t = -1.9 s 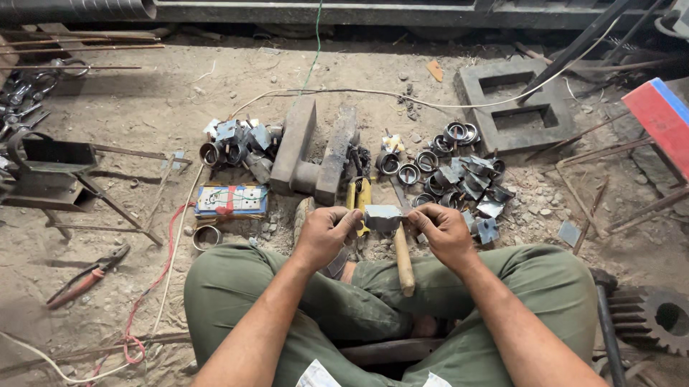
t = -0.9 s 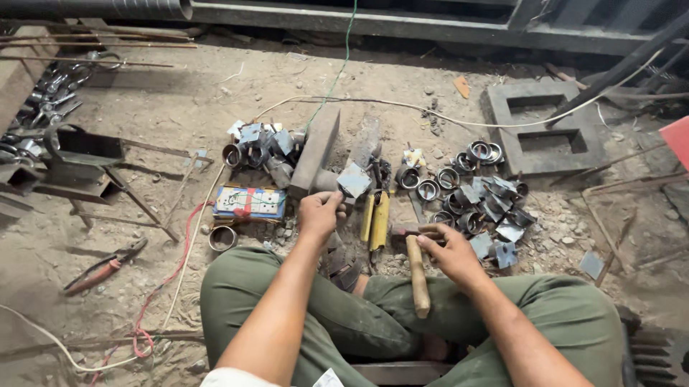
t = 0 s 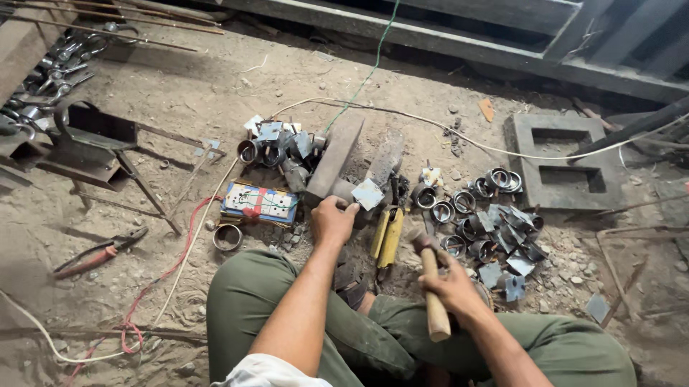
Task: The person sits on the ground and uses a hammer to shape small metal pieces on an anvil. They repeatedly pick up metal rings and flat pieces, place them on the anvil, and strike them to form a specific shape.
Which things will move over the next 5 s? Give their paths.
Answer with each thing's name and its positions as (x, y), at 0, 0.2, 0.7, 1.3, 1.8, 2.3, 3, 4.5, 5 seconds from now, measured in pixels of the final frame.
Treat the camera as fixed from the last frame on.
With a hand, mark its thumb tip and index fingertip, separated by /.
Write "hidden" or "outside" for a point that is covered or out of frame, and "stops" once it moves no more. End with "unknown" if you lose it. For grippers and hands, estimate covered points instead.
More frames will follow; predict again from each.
wooden-handled hammer: (431, 277) (451, 243) (406, 234) (384, 219) (385, 214) (388, 210) (389, 211) (409, 207) (413, 212)
right hand: (422, 282)/(438, 253) (439, 264)/(456, 228) (403, 221)/(399, 243) (379, 204)/(381, 226) (381, 201)/(383, 223) (380, 196)/(384, 219) (382, 197)/(385, 220) (404, 191)/(406, 216) (407, 196)/(409, 219)

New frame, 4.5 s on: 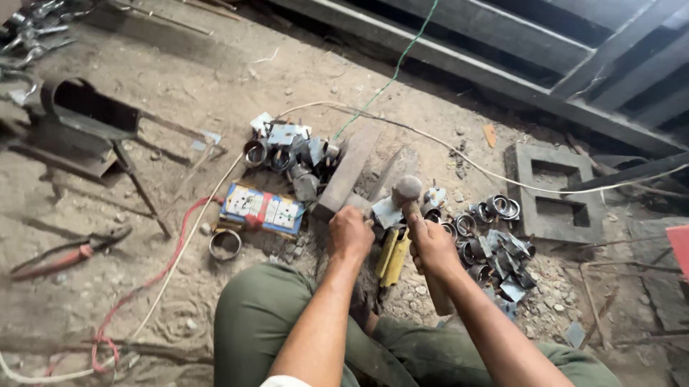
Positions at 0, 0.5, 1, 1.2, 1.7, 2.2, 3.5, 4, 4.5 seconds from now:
wooden-handled hammer: (421, 233) (426, 240) (428, 247) (422, 251) (422, 247) (421, 244) (406, 251) (410, 241) (444, 314)
right hand: (416, 216)/(414, 241) (420, 222)/(418, 246) (426, 225)/(419, 253) (420, 233)/(414, 259) (418, 228)/(412, 253) (417, 224)/(410, 249) (398, 229)/(397, 254) (402, 222)/(402, 247) (434, 308)/(434, 314)

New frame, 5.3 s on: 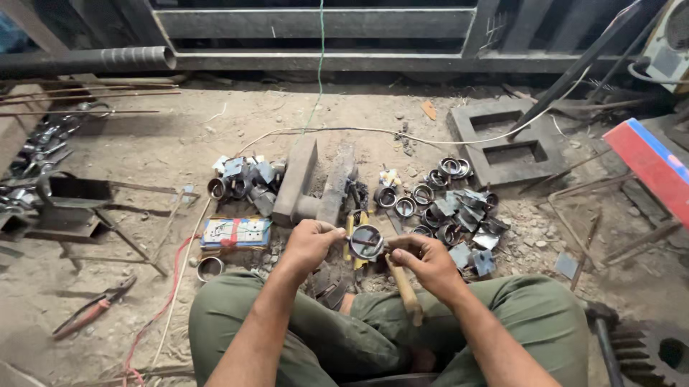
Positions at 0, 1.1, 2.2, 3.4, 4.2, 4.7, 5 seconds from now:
metal ring piece with square plate: (366, 241) (369, 232) (368, 233) (229, 203) (235, 199) (239, 199) (242, 198)
left hand: (344, 231)/(345, 242) (346, 233)/(344, 232) (346, 237)/(344, 231) (231, 206)/(245, 213) (246, 191)/(253, 194) (249, 186)/(253, 178) (318, 221)/(315, 222)
right hand: (393, 254)/(387, 243) (400, 234)/(396, 226) (398, 235)/(394, 229) (397, 228)/(390, 237) (392, 235)/(387, 242) (444, 198)/(440, 206) (458, 208)/(459, 214)

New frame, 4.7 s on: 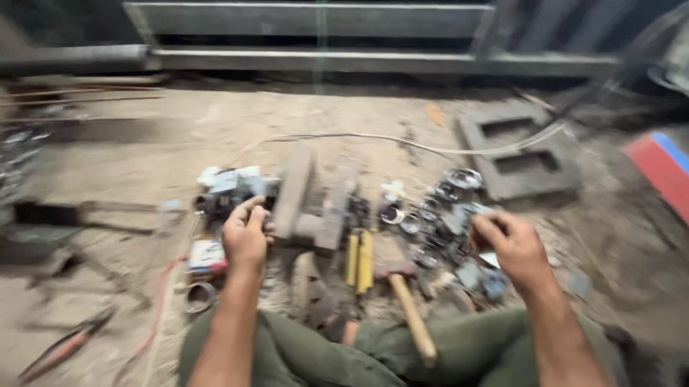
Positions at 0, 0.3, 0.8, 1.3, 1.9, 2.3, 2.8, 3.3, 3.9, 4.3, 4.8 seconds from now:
metal ring piece with square plate: (252, 217) (256, 221) (253, 219) (257, 217) (247, 200) (281, 133) (291, 150) stops
metal ring piece with square plate: (459, 229) (459, 229) (459, 229) (459, 229) (459, 229) (459, 229) (459, 229) (459, 229) (474, 216) (456, 217) (395, 255)
left hand: (263, 204)/(267, 194) (339, 247)/(334, 246) (253, 225)/(232, 221) (257, 227)/(260, 222) (244, 212)/(243, 210) (272, 122)/(273, 125) (331, 175)/(331, 163) (397, 263)/(397, 251) (386, 254)/(386, 245) (391, 256)/(388, 237) (385, 245)/(385, 228)
right hand: (480, 223)/(474, 231) (491, 229)/(491, 235) (467, 233)/(467, 236) (466, 236)/(468, 235) (466, 237)/(465, 237) (463, 239)/(465, 240) (472, 232)/(475, 235) (478, 244)/(487, 242) (479, 232)/(487, 230) (467, 225)/(471, 222) (427, 252)/(426, 254)

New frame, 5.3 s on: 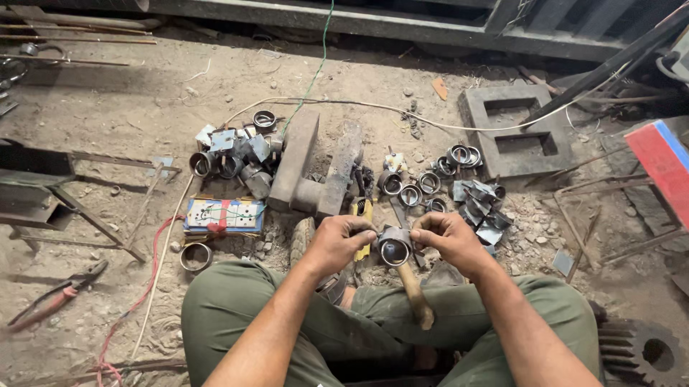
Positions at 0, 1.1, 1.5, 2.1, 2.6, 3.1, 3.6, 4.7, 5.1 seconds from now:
wooden-handled hammer: (409, 283) (409, 283) (409, 283) (409, 283) (409, 283) (416, 274) (425, 228) (365, 201) (365, 200)
metal ring piece with square plate: (394, 247) (383, 226) (385, 224) (387, 224) (384, 214) (337, 188) (346, 194) (352, 196) (352, 196)
left hand: (372, 235)/(373, 231) (359, 217)/(361, 229) (360, 216)/(362, 229) (365, 221)/(363, 222) (361, 218)/(368, 223) (321, 198)/(319, 199) (329, 202)/(325, 205) (337, 207)/(326, 212) (337, 208)/(326, 213)
right hand: (411, 234)/(411, 235) (411, 226)/(406, 226) (411, 222)/(406, 226) (415, 218)/(409, 224) (432, 207)/(420, 223) (403, 273)/(413, 279) (423, 241)/(425, 230) (363, 203)/(374, 206) (360, 203)/(376, 207)

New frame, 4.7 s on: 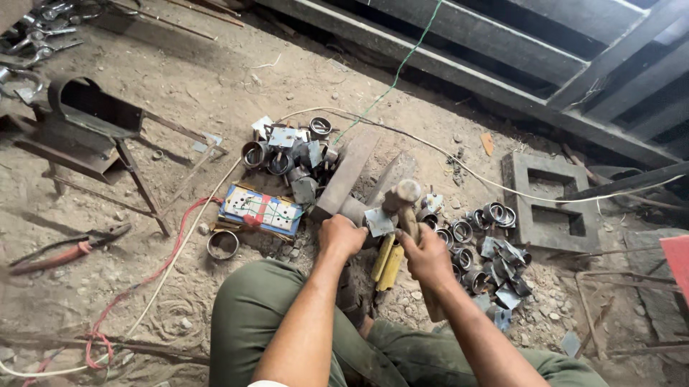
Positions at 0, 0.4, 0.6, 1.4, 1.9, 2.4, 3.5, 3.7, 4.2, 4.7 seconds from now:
wooden-handled hammer: (413, 236) (414, 236) (412, 240) (404, 238) (402, 234) (399, 241) (404, 238) (408, 236) (407, 263) (417, 269)
right hand: (399, 235)/(407, 239) (397, 233)/(410, 242) (399, 238)/(409, 236) (393, 238)/(403, 240) (393, 235)/(406, 232) (392, 244)/(402, 245) (395, 238)/(411, 235) (401, 244)/(411, 245) (397, 266)/(408, 253) (406, 267)/(416, 260)

